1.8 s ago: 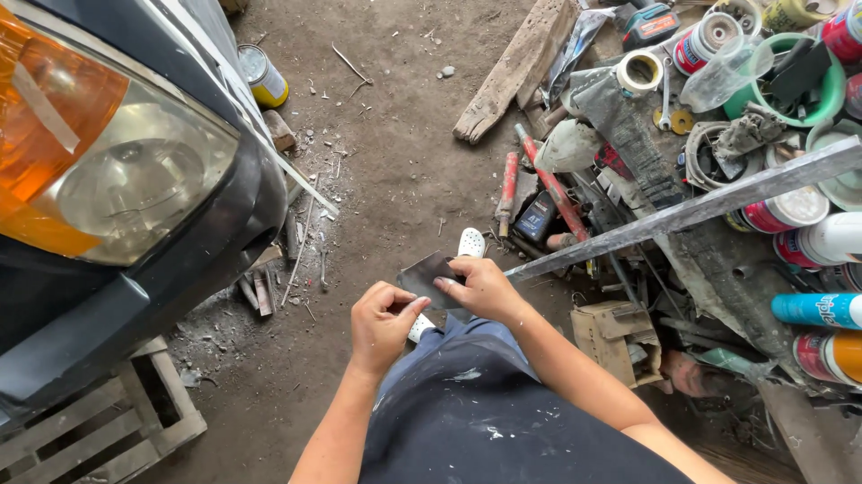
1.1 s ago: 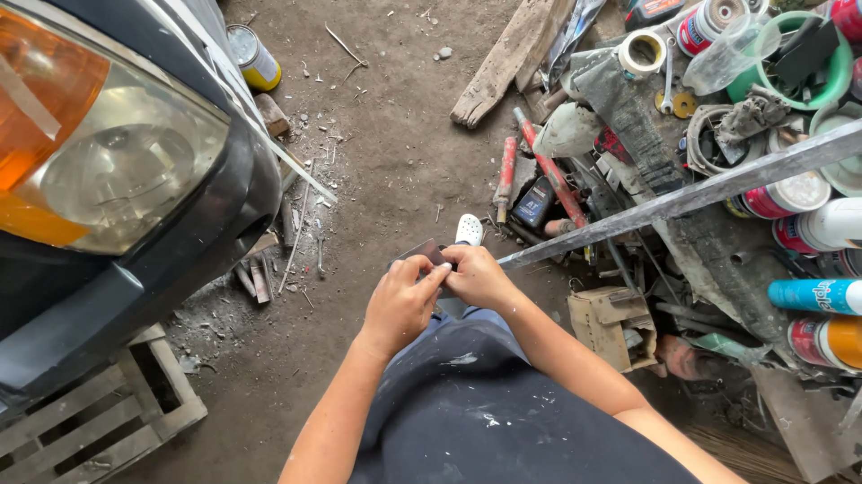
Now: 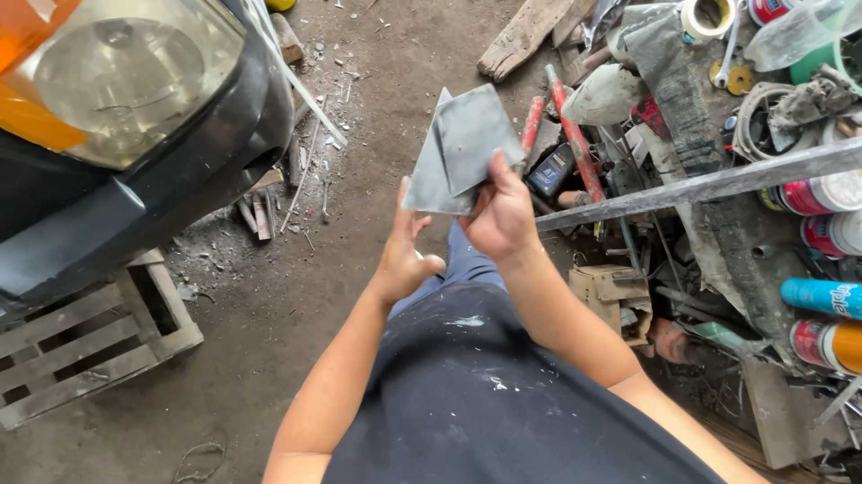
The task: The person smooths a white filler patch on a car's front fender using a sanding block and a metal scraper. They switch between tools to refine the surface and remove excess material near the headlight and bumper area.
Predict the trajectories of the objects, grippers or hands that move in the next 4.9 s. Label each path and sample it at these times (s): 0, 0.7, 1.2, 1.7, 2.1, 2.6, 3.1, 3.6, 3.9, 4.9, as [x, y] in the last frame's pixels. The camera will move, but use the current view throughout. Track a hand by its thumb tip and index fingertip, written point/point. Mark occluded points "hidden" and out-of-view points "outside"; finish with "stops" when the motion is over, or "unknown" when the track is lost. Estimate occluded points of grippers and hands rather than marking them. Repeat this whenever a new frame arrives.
large metal scraper blade: [435, 175] [372, 176] [366, 174] [361, 172] [355, 175] [373, 218] [386, 184] [361, 182] [352, 225] [288, 88]
small gray rectangular scraper: [477, 136] [428, 213] [400, 207] [389, 234] [386, 239] [392, 149] [372, 232] [364, 225] [420, 129] outside
left hand: [436, 258]/[401, 176] [295, 197]/[376, 137] [321, 193]/[356, 139] [312, 173]/[346, 134] [341, 191]/[348, 153] [381, 228]/[384, 200] [385, 219]/[384, 190] [369, 218]/[356, 179] [352, 256]/[351, 218] [291, 108]/[283, 82]
right hand: [494, 152]/[464, 143] [435, 193]/[418, 192] [395, 221]/[397, 170] [396, 249]/[375, 205] [384, 225]/[372, 193] [395, 161]/[386, 137] [393, 248]/[357, 213] [388, 247]/[347, 207] [417, 152]/[409, 125] outside

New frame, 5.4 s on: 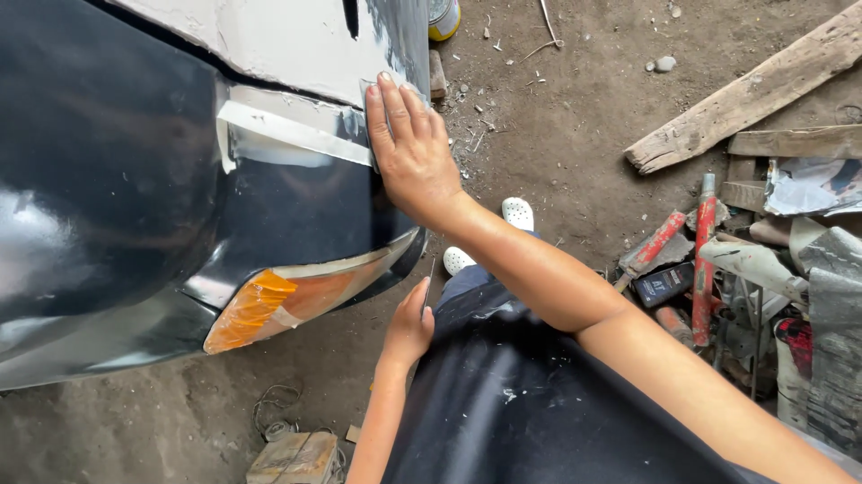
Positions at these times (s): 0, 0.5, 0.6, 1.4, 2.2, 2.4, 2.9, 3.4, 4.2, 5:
large metal scraper blade: [428, 286] [432, 289] [433, 287] [437, 295] [440, 268] [440, 261] [463, 226] [485, 320] [617, 303] [797, 378]
small gray rectangular scraper: [373, 132] [392, 129] [423, 104] [411, 65] [414, 81] [428, 141] [493, 256] [545, 239] hidden [731, 396]
left hand: [426, 308]/[425, 277] [431, 308]/[430, 277] [431, 309]/[429, 278] [439, 312]/[433, 282] [444, 284]/[437, 259] [443, 276]/[436, 249] [470, 243]/[461, 205] [480, 333]/[491, 307] [618, 295]/[633, 265] [694, 289]/[678, 294]
right hand: [395, 141]/[377, 86] [419, 141]/[406, 77] [433, 126]/[429, 66] [419, 94]/[402, 44] [412, 112]/[391, 64] [440, 154]/[407, 119] [481, 264]/[473, 235] [555, 246]/[580, 211] [630, 320]/[635, 310] [785, 410]/[772, 391]

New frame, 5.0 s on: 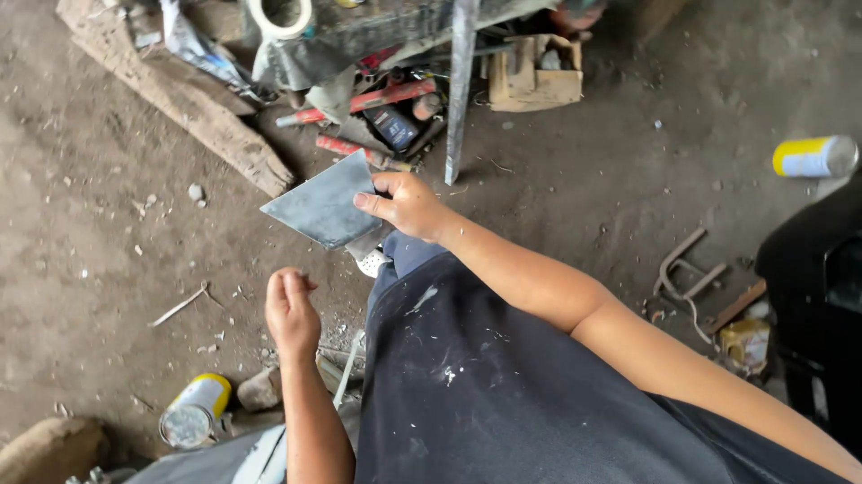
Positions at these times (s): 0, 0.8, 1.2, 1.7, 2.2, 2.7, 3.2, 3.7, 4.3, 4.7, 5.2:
large metal scraper blade: [323, 202] [676, 161] [671, 94] [579, 53] outside outside outside [593, 243] [386, 420] outside outside
small gray rectangular scraper: [364, 243] [630, 204] hidden hidden hidden hidden hidden hidden hidden hidden hidden
metal T-handle wrench: hidden hidden hidden hidden outside outside outside [592, 113] [253, 354] outside outside
left hand: [292, 274]/[303, 282] [607, 206]/[602, 188] [659, 105]/[662, 100] [580, 56]/[579, 69] outside outside [718, 3]/[702, 10] [605, 249]/[595, 252] [400, 428]/[392, 433] outside outside
right hand: [357, 201]/[351, 203] [687, 189]/[662, 180] [684, 118]/[669, 124] outside outside outside outside [664, 103]/[627, 109] [327, 300]/[281, 313] [244, 448]/[195, 452] outside

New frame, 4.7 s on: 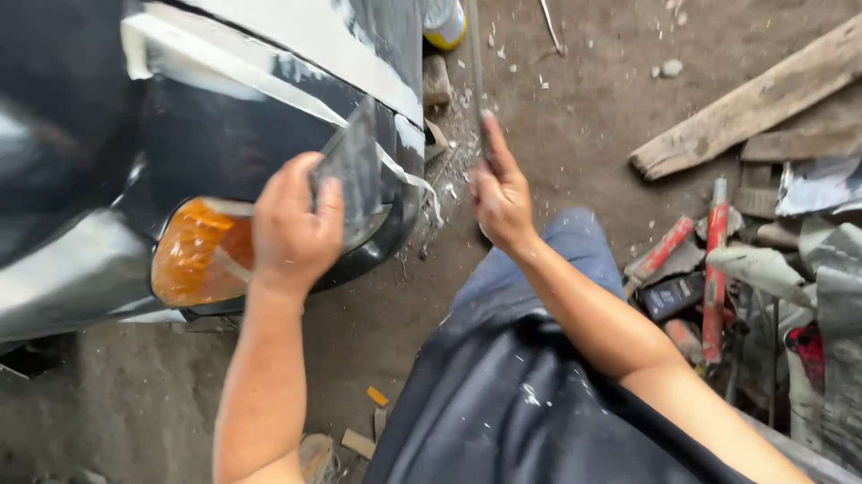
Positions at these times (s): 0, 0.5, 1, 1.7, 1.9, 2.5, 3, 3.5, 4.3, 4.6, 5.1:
large metal scraper blade: [350, 168] [339, 95] [343, 97] [339, 98] [341, 94] [341, 96] [340, 96] [340, 97] [329, 47] [320, 52] [327, 57]
metal T-handle wrench: [477, 74] [428, 34] [482, 31] [467, 28] [440, 48] [440, 29] [482, 20] [540, 16] outside outside outside
left hand: [333, 182]/[322, 160] [323, 121]/[316, 97] [323, 123]/[317, 97] [324, 122]/[317, 97] [324, 122]/[317, 96] [324, 122]/[319, 98] [324, 122]/[317, 98] [324, 121]/[318, 100] [335, 96]/[320, 89] [331, 94]/[319, 89] [334, 106]/[320, 93]
right hand: [479, 169]/[494, 118] [416, 113]/[431, 67] [433, 107]/[466, 70] [434, 106]/[460, 63] [426, 122]/[456, 83] [421, 108]/[442, 64] [439, 100]/[470, 55] [471, 86]/[519, 49] [420, 85]/[444, 40] [424, 85]/[439, 51] [453, 82]/[474, 34]

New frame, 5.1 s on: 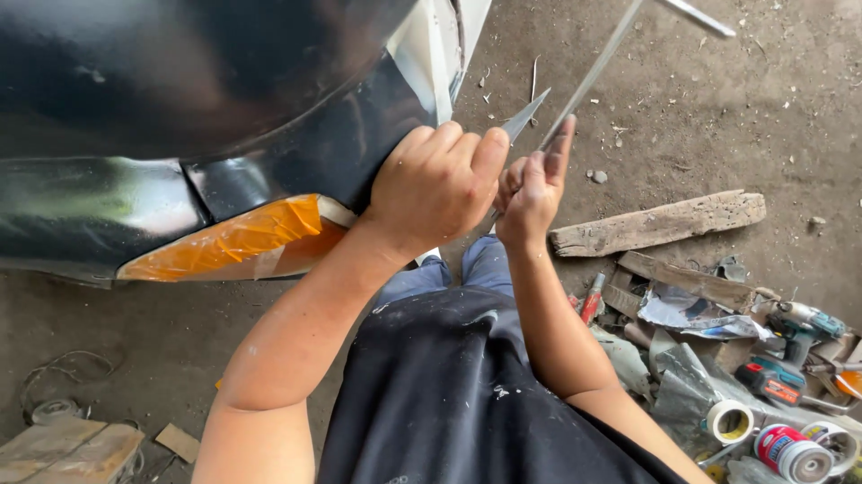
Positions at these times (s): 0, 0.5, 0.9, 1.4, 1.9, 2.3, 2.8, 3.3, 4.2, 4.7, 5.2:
large metal scraper blade: [523, 118] [523, 123] [523, 119] [523, 119] [531, 125] [510, 141] stops
metal T-handle wrench: [597, 67] [518, 72] [500, 68] [587, 59] [676, 127] [661, 160] [648, 165] [654, 174] [634, 152] [648, 165] [598, 137]
left hand: [497, 163]/[491, 144] [491, 161]/[494, 140] [488, 163]/[491, 144] [497, 159]/[488, 147] [495, 169]/[499, 146] [485, 165]/[495, 143] [481, 166]/[491, 142] [482, 165]/[493, 142] [482, 164]/[492, 141] [479, 165]/[490, 141] [487, 166]/[497, 145]
right hand: [534, 155]/[568, 124] [505, 153]/[504, 118] [485, 147]/[487, 114] [527, 154]/[557, 123] [550, 164]/[600, 147] [594, 178]/[635, 176] [565, 174]/[609, 167] [574, 180]/[620, 175] [555, 171]/[605, 161] [549, 168]/[596, 153] [540, 171]/[581, 160]

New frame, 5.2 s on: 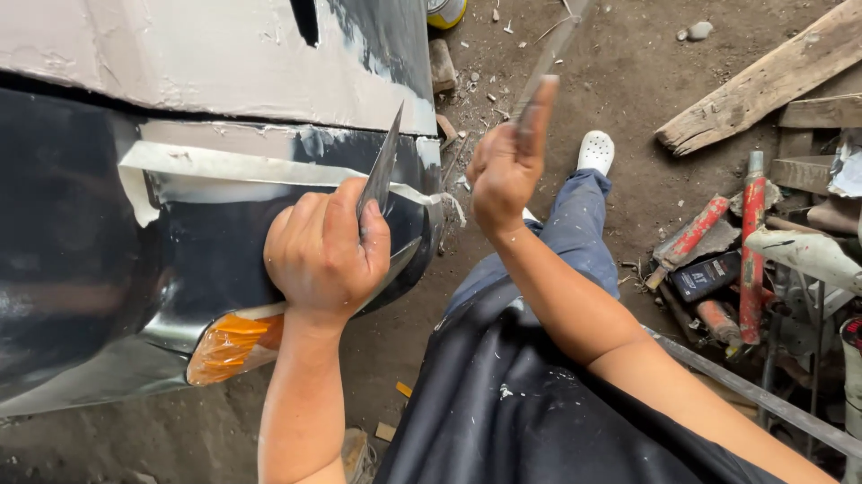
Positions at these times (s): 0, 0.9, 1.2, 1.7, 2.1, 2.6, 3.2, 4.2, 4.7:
large metal scraper blade: [380, 168] [383, 164] [380, 164] [377, 168] [374, 165] [369, 148] [372, 153] [363, 162] [654, 201]
metal T-handle wrench: [550, 56] [614, 54] [434, 59] [502, 48] [460, 57] [534, 5] outside [613, 106] outside
left hand: [370, 201]/[362, 180] [368, 200]/[359, 177] [366, 201]/[359, 181] [365, 200]/[356, 179] [364, 198]/[355, 177] [380, 199]/[362, 191] [379, 208]/[360, 199] [374, 208]/[363, 210] [634, 191]/[615, 186]
right hand: [499, 134]/[547, 92] [510, 128]/[568, 84] [435, 150]/[448, 99] [471, 136]/[501, 81] [456, 142]/[475, 94] [496, 132]/[526, 77] [477, 121]/[499, 61] [627, 172]/[644, 138] [804, 237]/[819, 218]

